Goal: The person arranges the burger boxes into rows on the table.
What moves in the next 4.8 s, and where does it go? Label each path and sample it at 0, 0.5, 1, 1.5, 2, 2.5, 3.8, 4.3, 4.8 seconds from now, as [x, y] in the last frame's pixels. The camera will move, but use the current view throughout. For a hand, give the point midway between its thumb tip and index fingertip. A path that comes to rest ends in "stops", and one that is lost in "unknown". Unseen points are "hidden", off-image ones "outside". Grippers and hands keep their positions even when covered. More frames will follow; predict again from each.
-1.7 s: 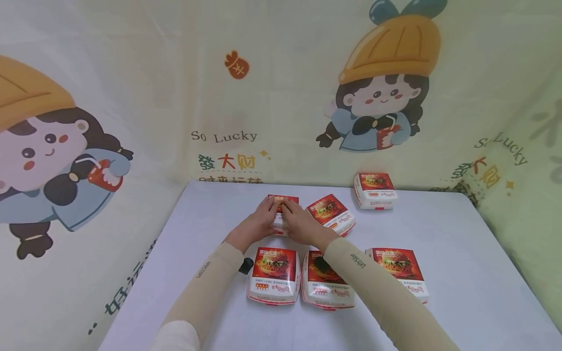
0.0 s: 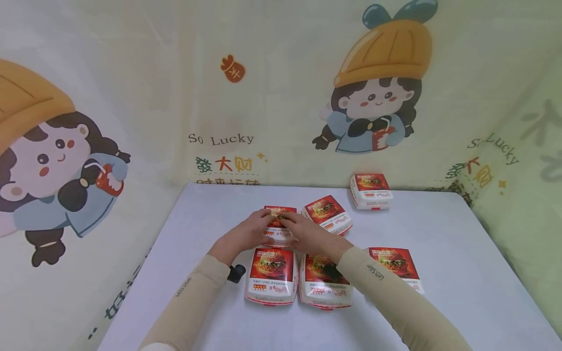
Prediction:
left hand: [275, 231] [287, 227] [297, 221] [309, 218] [318, 217] [324, 220] [327, 227] stops
right hand: [282, 235] [299, 224] [315, 220] [333, 217] [342, 220] [337, 219] [331, 225] stops

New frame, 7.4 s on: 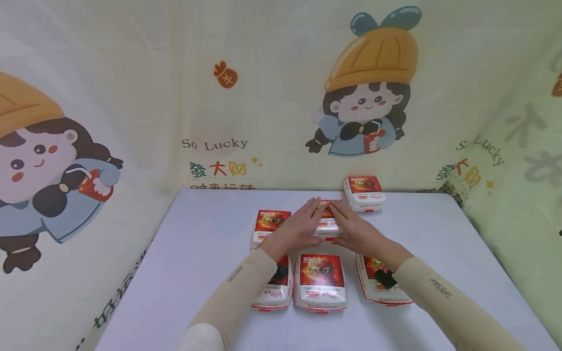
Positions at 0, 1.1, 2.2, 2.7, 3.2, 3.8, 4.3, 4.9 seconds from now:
red and white burger box: [326, 219] [321, 225] [318, 230] stops
left hand: [326, 225] [320, 232] [320, 232] [318, 236] [319, 237] [317, 237] [318, 230] [320, 222]
right hand: [331, 226] [325, 231] [324, 232] [324, 235] [325, 236] [324, 236] [323, 233] [336, 226]

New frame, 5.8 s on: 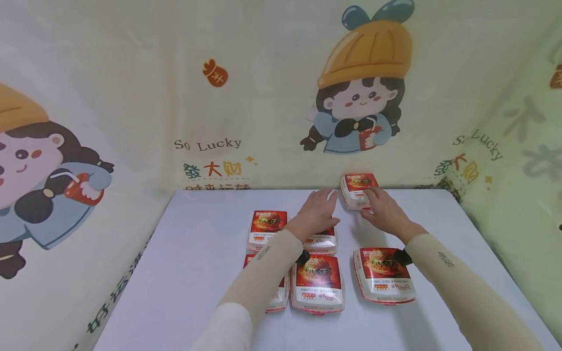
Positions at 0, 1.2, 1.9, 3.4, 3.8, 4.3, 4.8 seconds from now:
red and white burger box: [360, 191] [362, 191] [365, 202] [368, 211] [365, 218] [364, 222] [364, 226]
left hand: [338, 207] [361, 201] [367, 209] [364, 217] [361, 224] [359, 228] [359, 233]
right hand: [365, 203] [372, 202] [369, 210] [376, 217] [374, 225] [372, 228] [372, 232]

